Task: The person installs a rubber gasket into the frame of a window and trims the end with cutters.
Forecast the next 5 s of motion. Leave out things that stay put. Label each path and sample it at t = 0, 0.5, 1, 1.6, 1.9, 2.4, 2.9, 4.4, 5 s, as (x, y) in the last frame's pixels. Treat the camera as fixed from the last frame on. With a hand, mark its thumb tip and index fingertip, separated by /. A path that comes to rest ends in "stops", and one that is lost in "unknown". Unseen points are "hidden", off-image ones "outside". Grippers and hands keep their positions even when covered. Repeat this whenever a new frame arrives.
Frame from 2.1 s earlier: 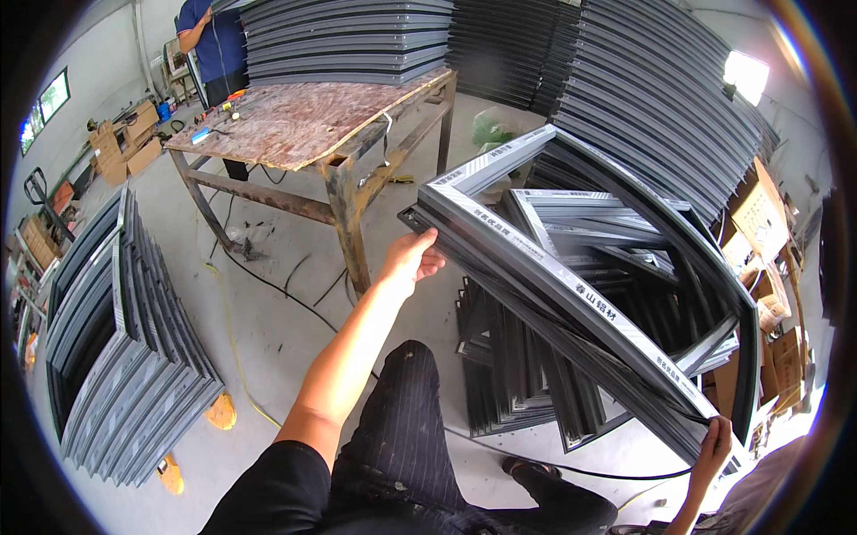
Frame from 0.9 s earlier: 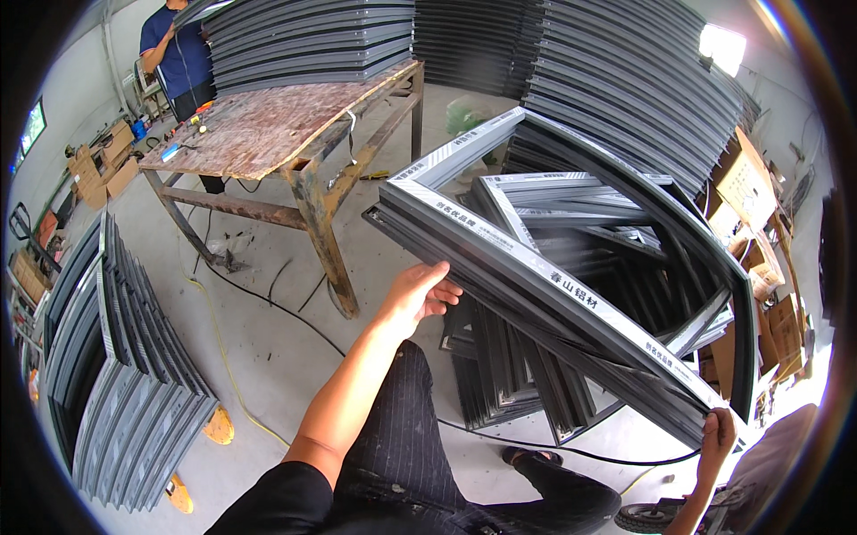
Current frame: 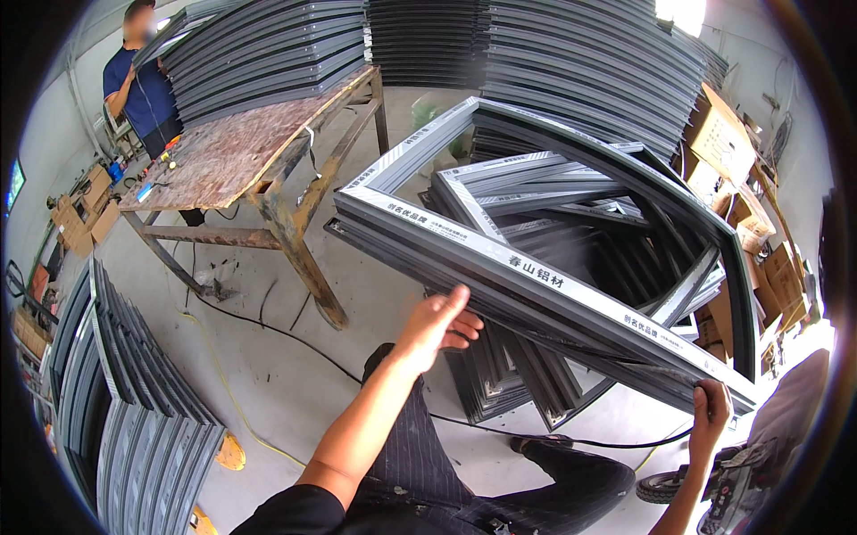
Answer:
grey aluminium window frame: (556, 234) (552, 233) (558, 233) (565, 235) (564, 231) (594, 240) (597, 247) (612, 253) (612, 271)
long black rubber gasket: (636, 366) (634, 364) (626, 366) (637, 375) (641, 362) (597, 340) (629, 421) (586, 456) (605, 471)
left hand: (460, 285)/(468, 314) (377, 242)/(392, 269) (480, 298)/(488, 324) (525, 326)/(531, 352) (498, 311)/(506, 337) (459, 223)/(462, 248) (488, 248)/(485, 268) (493, 242)/(488, 267) (560, 401)/(550, 420)
right hand: (701, 390)/(703, 390) (701, 389)/(703, 393) (699, 395)/(702, 394) (697, 401)/(703, 391) (714, 373)/(723, 354) (650, 394)/(666, 369) (723, 478)/(737, 466) (625, 494)/(630, 459) (613, 530)/(634, 508)

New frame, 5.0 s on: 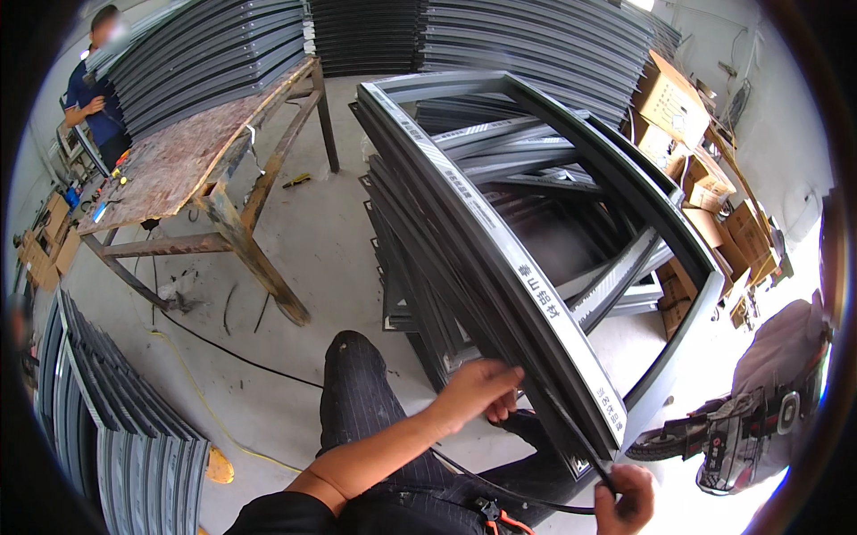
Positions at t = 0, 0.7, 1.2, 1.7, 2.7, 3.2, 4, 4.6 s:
grey aluminium window frame: (546, 230) (471, 251) stops
long black rubber gasket: (576, 435) (432, 442) (438, 428) (397, 375) (327, 431) (322, 428) (313, 438) (415, 444)
left hand: (516, 368)/(510, 389) (433, 425)/(423, 423) (508, 419)/(493, 438) (441, 370)/(433, 411) (252, 407)/(261, 393) (186, 369)/(191, 365) (190, 391)/(194, 393) outside
right hand: (598, 494)/(614, 469) (688, 449)/(677, 419) unknown

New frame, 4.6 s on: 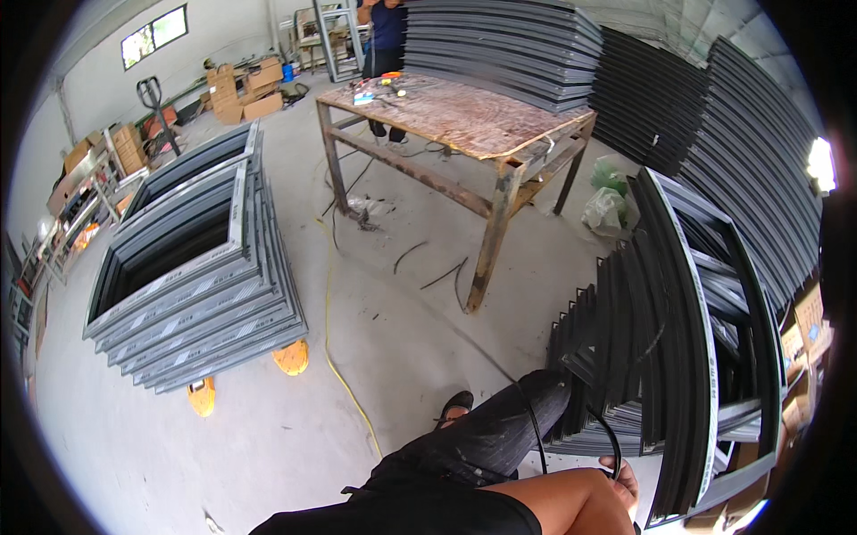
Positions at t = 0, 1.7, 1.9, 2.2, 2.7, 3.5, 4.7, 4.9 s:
grey aluminium window frame: (716, 328) (716, 328) (716, 328) (716, 328) (716, 328) (746, 331) (743, 346) (737, 345)
long black rubber gasket: (605, 435) (672, 374) (641, 314) (568, 378) (698, 452) (672, 532) (658, 529) (655, 526)

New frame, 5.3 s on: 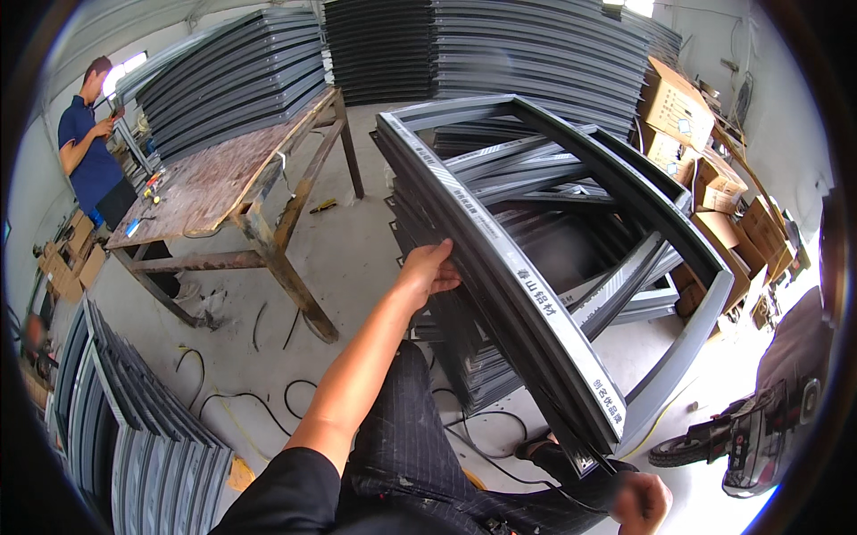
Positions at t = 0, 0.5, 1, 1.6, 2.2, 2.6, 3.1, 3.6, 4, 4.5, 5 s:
grey aluminium window frame: (562, 243) (575, 249) (585, 255) (588, 262) (587, 270) (588, 273) (580, 263) (578, 252) (593, 250) (572, 259) (572, 259)
long black rubber gasket: (603, 463) (599, 471) (585, 487) (599, 479) (594, 482) (589, 483) (588, 478) (545, 475) (545, 475) (454, 428) (445, 420)
orange-handled cutters: outside outside outside outside outside outside outside outside outside outside (504, 533)
left hand: (452, 241)/(455, 259) (463, 267)/(468, 284) (484, 298)/(499, 324) (505, 333)/(514, 369) (532, 389)/(535, 413) (545, 416)/(545, 441) (456, 293)/(463, 307) (525, 291)/(479, 256) (483, 226)/(480, 204) (432, 425)/(447, 426) (442, 435)/(432, 428)
right hand: (624, 491)/(626, 478) (617, 491)/(619, 479) (598, 505)/(601, 498) (607, 498)/(619, 494) (603, 499)/(614, 490) (599, 501)/(609, 490) (604, 502)/(612, 489) (640, 363)/(654, 376) (581, 344)/(593, 371) (504, 524)/(510, 510) (492, 534)/(504, 519)

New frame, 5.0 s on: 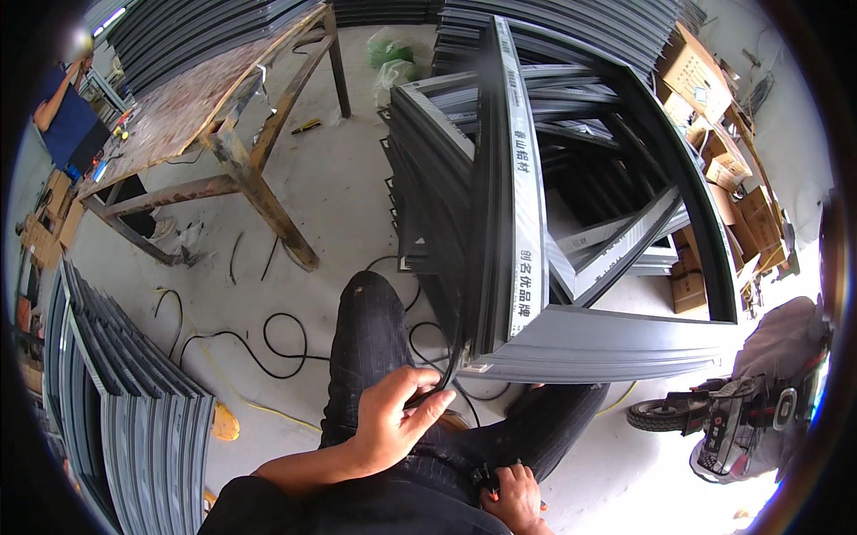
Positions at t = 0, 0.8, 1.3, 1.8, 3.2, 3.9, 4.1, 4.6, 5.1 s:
long black rubber gasket: (449, 374) (448, 372) (464, 379) (478, 386) (461, 381) (465, 398) (458, 396) (458, 401) (495, 406)
orange-handled cutters: (498, 492) (509, 445) (514, 422) (509, 410) (496, 478) (499, 487) stops
left hand: (446, 393)/(434, 385) (446, 385)/(442, 392) (452, 394)/(446, 392) (453, 396)/(442, 387) (440, 390)/(440, 383) (443, 364)/(436, 355) (462, 317)/(461, 328) (469, 337)/(466, 357) (452, 347)/(454, 383)
right hand: (484, 492)/(497, 475) (509, 473)/(493, 462) (509, 455)/(512, 420) (507, 438)/(509, 403) (494, 485)/(506, 458) (443, 436)/(437, 421) (445, 441)/(434, 425) (448, 444)/(438, 429) (507, 429)/(510, 412)

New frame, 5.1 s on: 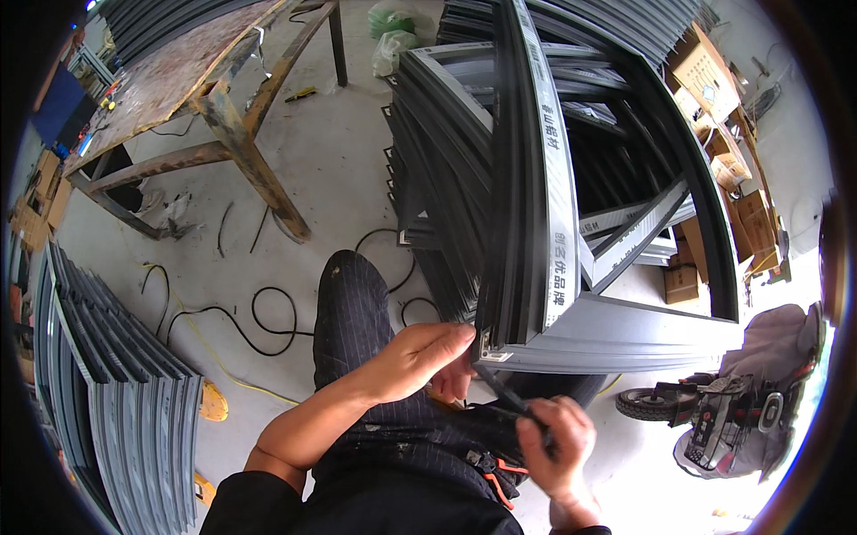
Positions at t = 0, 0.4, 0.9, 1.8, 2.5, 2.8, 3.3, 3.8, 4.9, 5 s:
grey aluminium window frame: (605, 185) (607, 186) (604, 187) (602, 194) (608, 189) (595, 180) (563, 154) (550, 150) stops
long black rubber gasket: (506, 395) (515, 377) (515, 371) (525, 371) (608, 393) (577, 396) (646, 394) (662, 376) (642, 391) (637, 398)
left hand: (470, 334)/(468, 371) (484, 361)/(470, 379) (483, 358)/(479, 378) (496, 360)/(497, 386) (499, 365)/(507, 385) (433, 308)/(445, 338) (350, 102)/(348, 128) (358, 114)/(367, 133) (426, 177)/(434, 204) (424, 177)/(433, 204)
right hand: (522, 421)/(526, 403) (550, 381)/(554, 367) (552, 381)/(549, 369) (561, 392)/(558, 366) (732, 326)/(733, 317) (705, 323)/(701, 332) (671, 408)/(686, 374) (668, 404)/(668, 394) (655, 419)/(652, 411) (656, 421)/(647, 416)

